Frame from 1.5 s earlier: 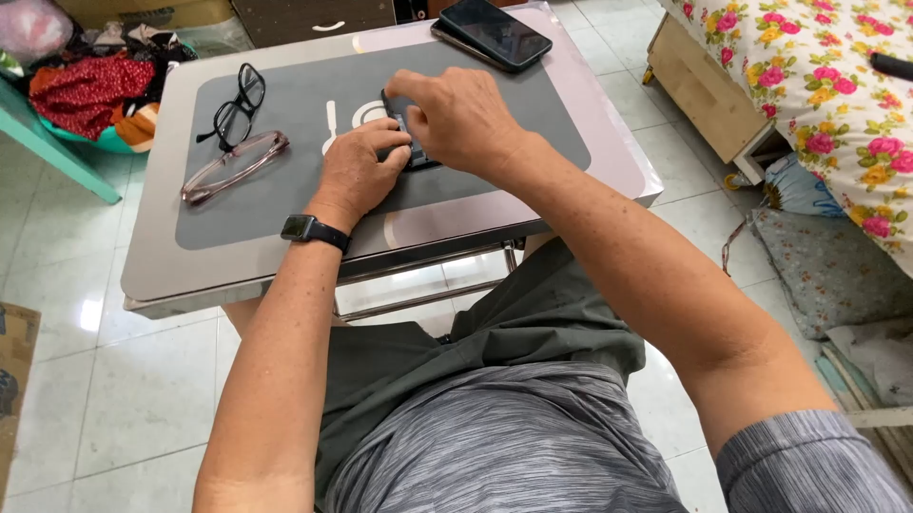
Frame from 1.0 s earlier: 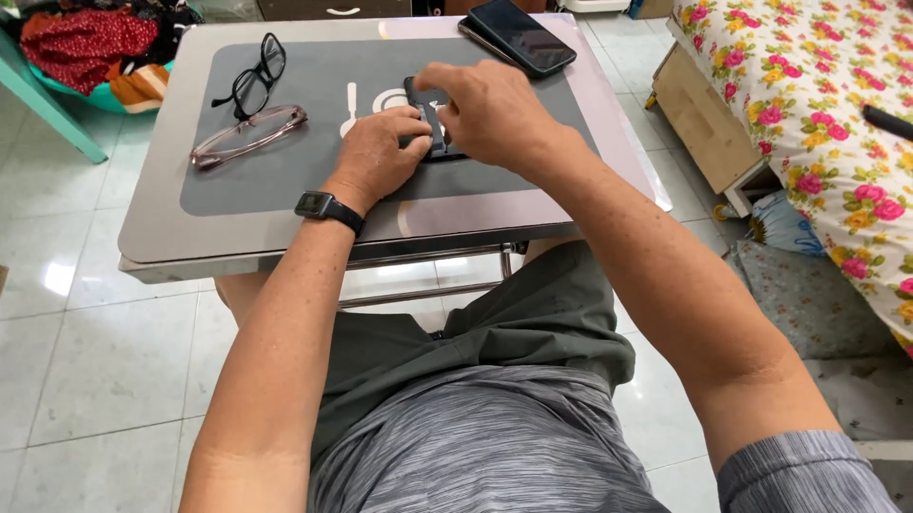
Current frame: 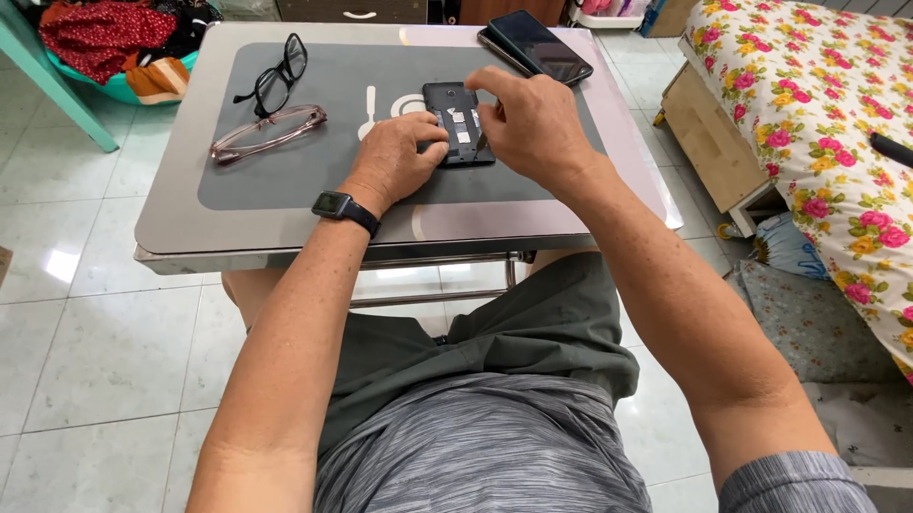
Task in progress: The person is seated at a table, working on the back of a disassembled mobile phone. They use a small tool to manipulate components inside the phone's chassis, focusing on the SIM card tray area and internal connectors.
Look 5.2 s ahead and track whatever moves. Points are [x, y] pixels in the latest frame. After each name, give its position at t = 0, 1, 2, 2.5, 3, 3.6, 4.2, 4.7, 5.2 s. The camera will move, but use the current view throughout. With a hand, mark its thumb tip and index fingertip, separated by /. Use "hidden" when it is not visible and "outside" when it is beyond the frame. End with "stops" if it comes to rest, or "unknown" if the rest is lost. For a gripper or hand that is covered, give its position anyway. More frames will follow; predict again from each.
left hand: [439, 142]/[444, 152] [442, 146]/[447, 146] [458, 157]/[456, 139] stops
right hand: [491, 102]/[472, 87] [493, 104]/[486, 114] [481, 104]/[463, 85] [480, 115]/[461, 88] [483, 111]/[463, 95] [480, 118]/[452, 92] [491, 109]/[461, 80] [485, 116]/[449, 79] [471, 114]/[454, 76]

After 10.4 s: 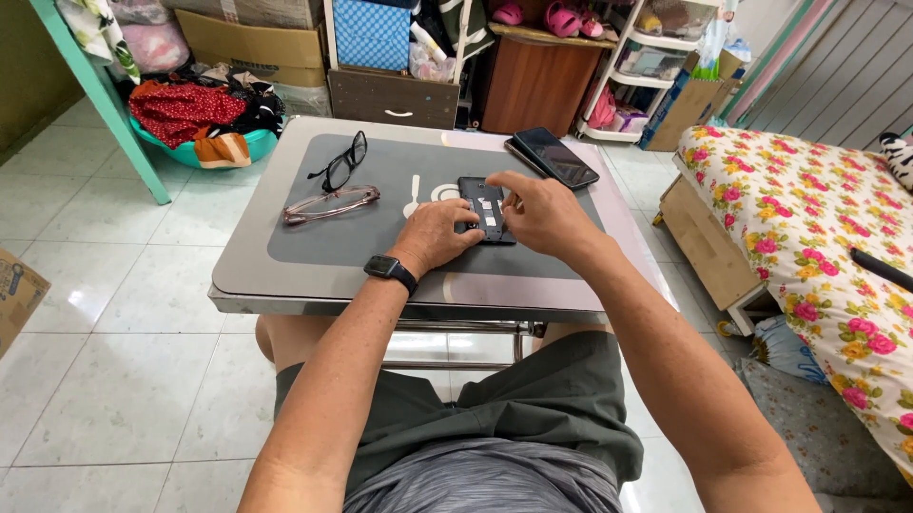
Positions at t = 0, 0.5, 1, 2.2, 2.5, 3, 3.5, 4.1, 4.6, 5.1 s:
right hand: [512, 209]/[487, 181] [516, 198]/[505, 181] [512, 204]/[483, 183] [510, 198]/[496, 173] [520, 198]/[495, 174] [510, 197]/[495, 177] [501, 195]/[503, 175] [506, 204]/[482, 170] [516, 202]/[501, 177] [509, 204]/[486, 170]

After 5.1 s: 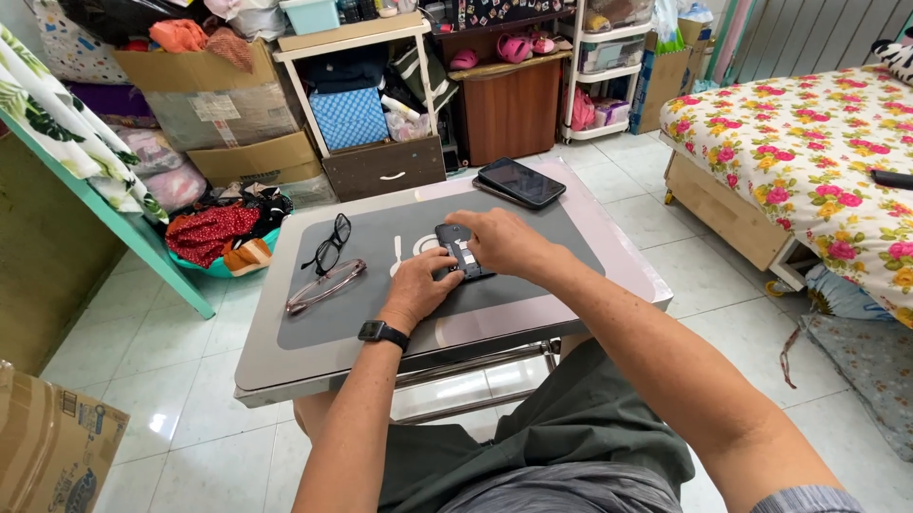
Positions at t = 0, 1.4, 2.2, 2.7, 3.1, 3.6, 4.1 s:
right hand: [475, 239]/[447, 216] [473, 238]/[455, 215] [471, 234]/[471, 224] [471, 243]/[451, 235] [476, 247]/[443, 229] [474, 245]/[446, 217] [475, 243]/[483, 236]

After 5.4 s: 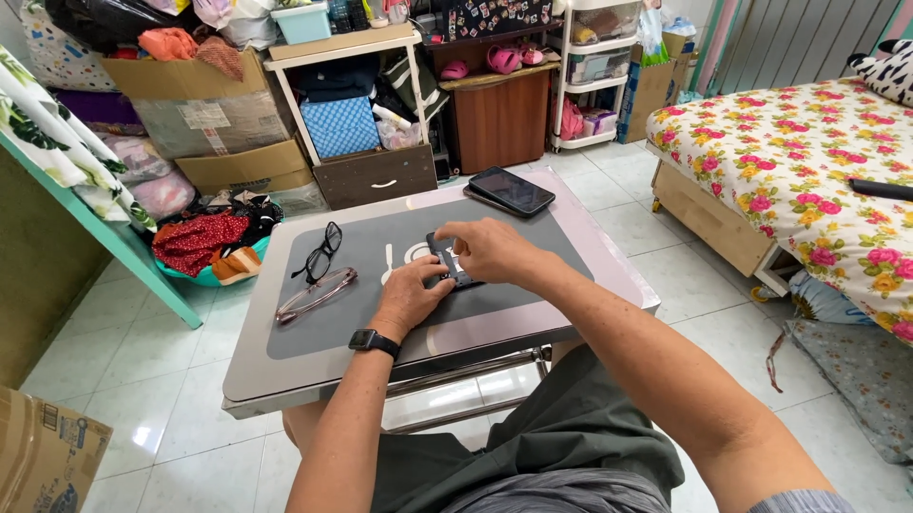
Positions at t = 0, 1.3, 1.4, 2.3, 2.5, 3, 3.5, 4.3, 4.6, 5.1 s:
right hand: [464, 252]/[436, 240] [464, 245]/[454, 232] [462, 251]/[447, 233] [455, 253]/[443, 231] [463, 242]/[478, 241] [460, 252]/[443, 227] [466, 252]/[432, 241] [462, 253]/[437, 237] [461, 251]/[439, 234] [458, 249]/[441, 227]

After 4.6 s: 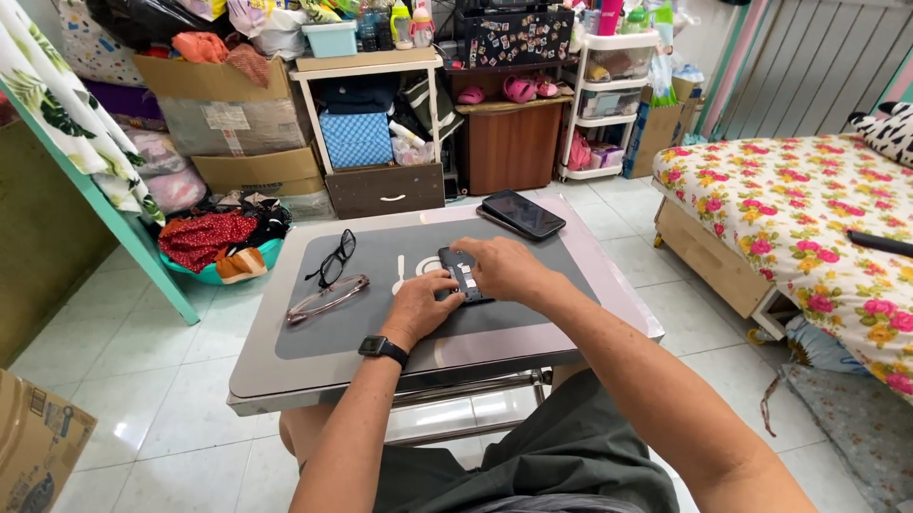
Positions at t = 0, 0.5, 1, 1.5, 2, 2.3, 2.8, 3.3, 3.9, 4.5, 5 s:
right hand: [476, 267]/[455, 248] [473, 264]/[458, 242] [482, 259]/[467, 244] [475, 265]/[458, 248] [473, 263]/[468, 252] [472, 266]/[455, 242] [475, 265]/[451, 256] [476, 272]/[453, 248] [481, 267]/[460, 245] [481, 268]/[473, 256] [479, 262]/[467, 245]

